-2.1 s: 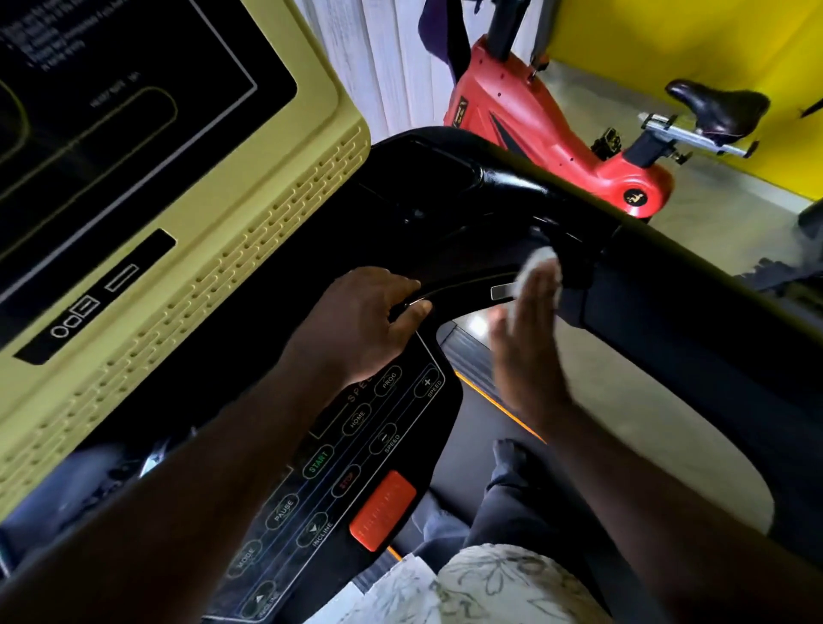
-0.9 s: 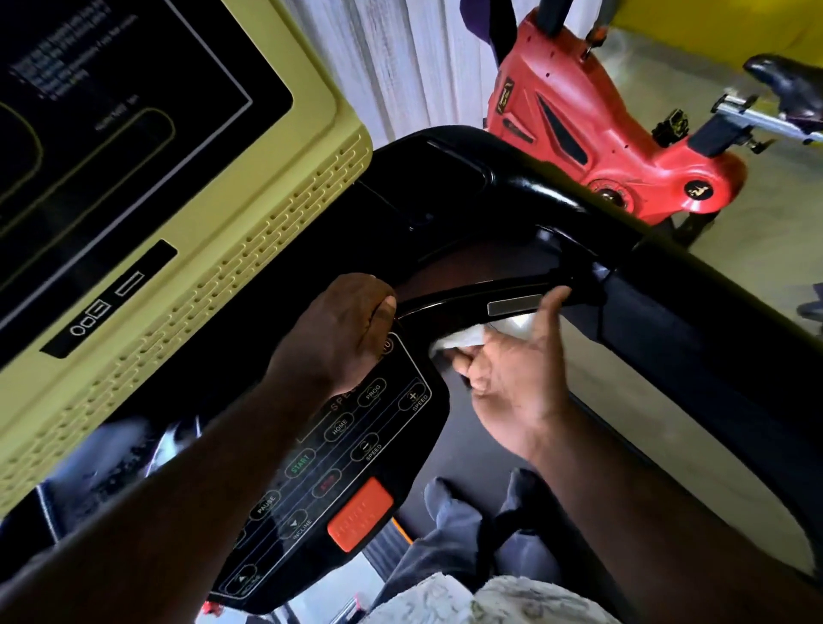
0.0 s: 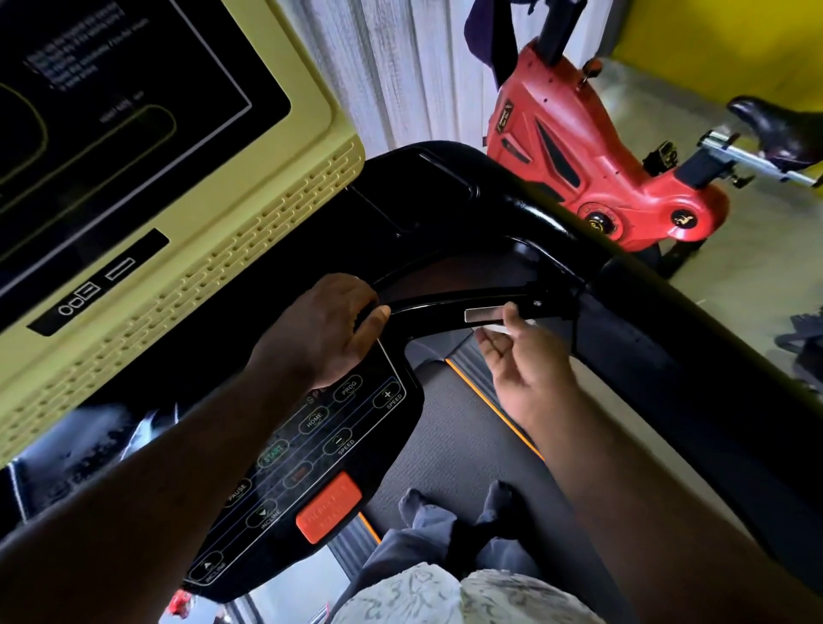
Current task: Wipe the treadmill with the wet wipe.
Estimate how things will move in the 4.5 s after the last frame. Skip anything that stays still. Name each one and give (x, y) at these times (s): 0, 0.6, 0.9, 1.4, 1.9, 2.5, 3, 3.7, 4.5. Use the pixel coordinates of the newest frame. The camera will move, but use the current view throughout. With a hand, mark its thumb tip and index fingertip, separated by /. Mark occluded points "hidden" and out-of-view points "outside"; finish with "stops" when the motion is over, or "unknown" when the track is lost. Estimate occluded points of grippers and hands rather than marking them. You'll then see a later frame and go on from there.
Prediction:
white wet wipe: (494, 328) (424, 300) (390, 286) hidden hidden hidden (383, 261) (520, 259) (645, 332)
left hand: (385, 307)/(370, 315) (403, 335)/(371, 261) (404, 382)/(365, 238) (399, 390)/(371, 242) (410, 376)/(391, 286) (418, 365)/(381, 291) (416, 368)/(357, 266) (418, 368)/(387, 291) (539, 321)/(535, 270)
right hand: (509, 306)/(499, 310) (451, 298)/(474, 308) (417, 375)/(394, 305) (448, 348)/(407, 305) (448, 348)/(424, 304) (501, 318)/(456, 291) (411, 256)/(384, 258) (553, 281)/(547, 290) (670, 357)/(626, 342)

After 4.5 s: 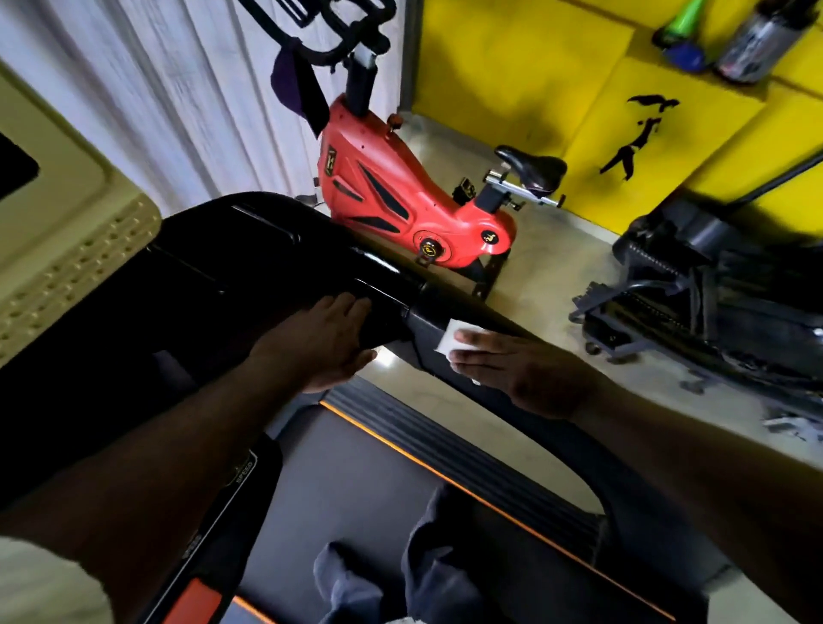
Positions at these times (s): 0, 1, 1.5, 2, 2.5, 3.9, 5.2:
white wet wipe: (459, 340) (524, 331) (509, 315) (461, 288) (488, 307) (439, 336) hidden
left hand: (377, 350)/(366, 303) (385, 336)/(382, 281) (408, 317)/(400, 265) (403, 319)/(401, 270) (403, 319)/(400, 270) (442, 274)/(436, 278) (421, 333)/(435, 276)
right hand: (479, 356)/(449, 351) (540, 376)/(520, 332) (523, 331)/(501, 309) (491, 302)/(470, 300) (503, 327)/(482, 303) (469, 366)/(446, 346) unknown

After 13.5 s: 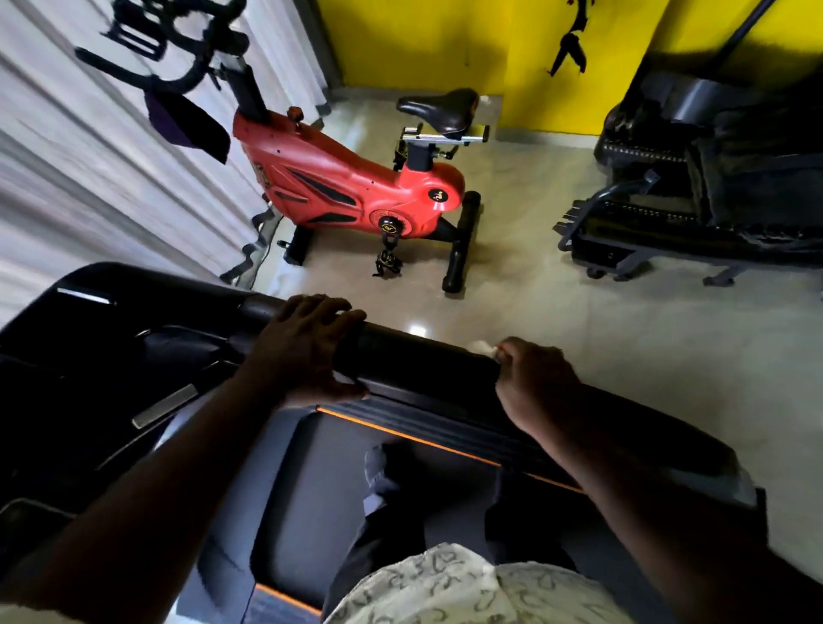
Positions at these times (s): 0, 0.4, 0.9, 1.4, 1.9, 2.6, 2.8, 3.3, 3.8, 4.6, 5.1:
white wet wipe: (484, 347) (426, 415) (358, 392) (360, 396) (347, 393) (221, 287) (310, 306) (460, 338) (596, 377) (611, 417) (613, 459)
left hand: (369, 391)/(358, 314) (341, 416)/(295, 399) (342, 422)/(305, 399) (357, 409)/(312, 376) (355, 406)/(312, 380) (237, 367)/(222, 357) (227, 349)/(227, 337) (300, 303)/(298, 309) (440, 342)/(417, 351) (574, 402)/(570, 384) (579, 401)/(563, 391)
right hand: (510, 357)/(498, 347) (468, 400)/(422, 414) (365, 378)/(365, 390) (361, 386)/(365, 393) (374, 374)/(332, 381) (242, 291)/(226, 300) (333, 312)/(314, 332) (461, 341)/(461, 352) (604, 386)/(602, 399) (629, 438)/(628, 408) (606, 451)/(639, 466)

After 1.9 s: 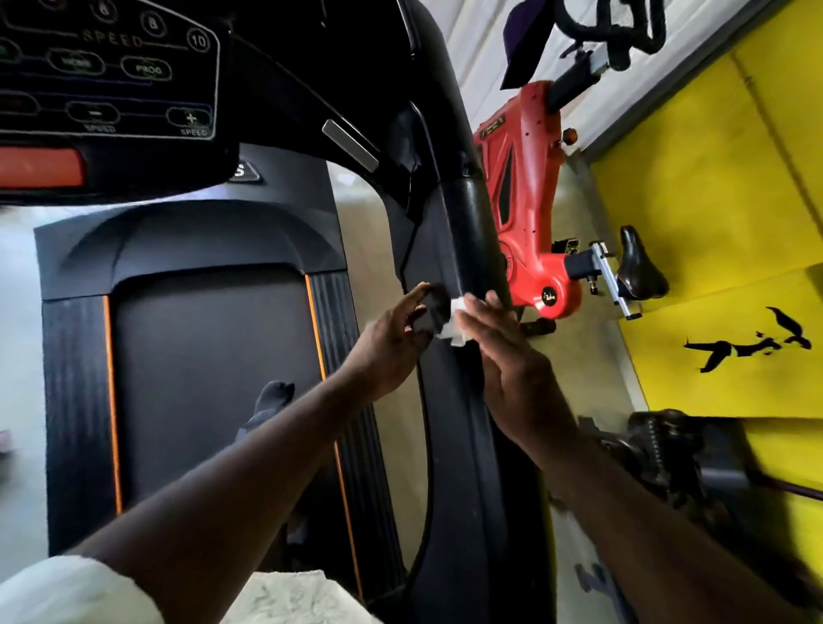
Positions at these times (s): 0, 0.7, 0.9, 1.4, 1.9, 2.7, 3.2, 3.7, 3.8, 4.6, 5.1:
white wet wipe: (454, 322) (480, 152) (509, 246) (542, 401) (568, 544) (543, 578) (504, 600) outside outside outside outside
left hand: (423, 331)/(427, 277) (422, 203)/(427, 183) (435, 184)/(443, 179) (507, 236)/(490, 234) (542, 386)/(505, 366) (550, 540)/(547, 523) (557, 545)/(543, 521) (548, 560)/(540, 523) (545, 563)/(537, 524) outside outside
right hand: (486, 339)/(462, 303) (486, 174)/(467, 161) (510, 270)/(492, 262) (549, 405)/(525, 407) (578, 559)/(545, 558) (537, 605)/(558, 588) (512, 591)/outside outside outside outside outside

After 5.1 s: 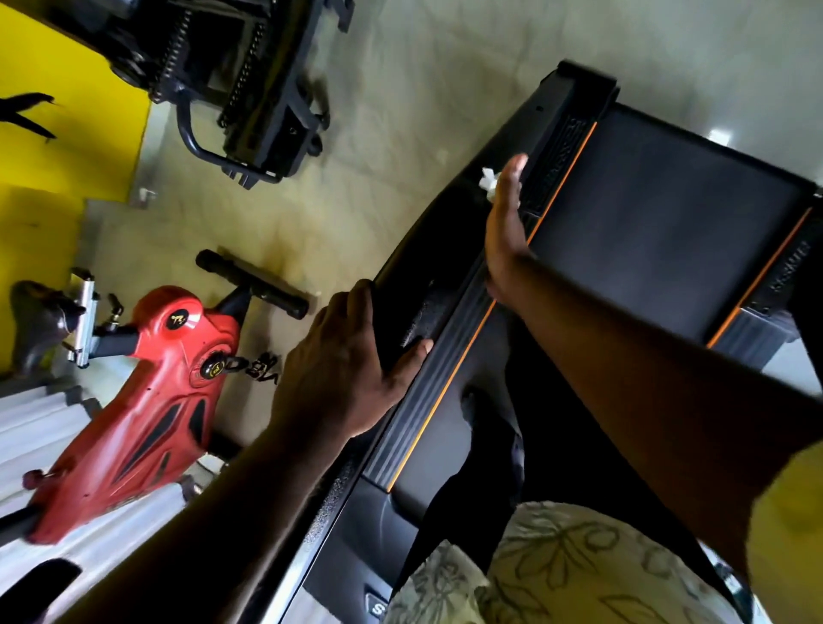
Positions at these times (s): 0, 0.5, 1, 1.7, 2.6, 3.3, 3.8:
white wet wipe: (490, 181) (451, 166) (419, 238) (441, 178) (343, 355) (376, 327) (415, 335)
left hand: (424, 339)/(367, 293) (423, 335)/(364, 289) (422, 335)/(364, 285) (420, 329)/(367, 282) (353, 465)/(291, 400) (376, 447)/(323, 363) (363, 360)/(350, 306)
right hand: (505, 162)/(496, 178) (429, 183)/(441, 179) (419, 276)/(415, 247) (426, 197)/(443, 197) (377, 436)/(344, 343) (366, 415)/(383, 308) (406, 391)/(426, 320)

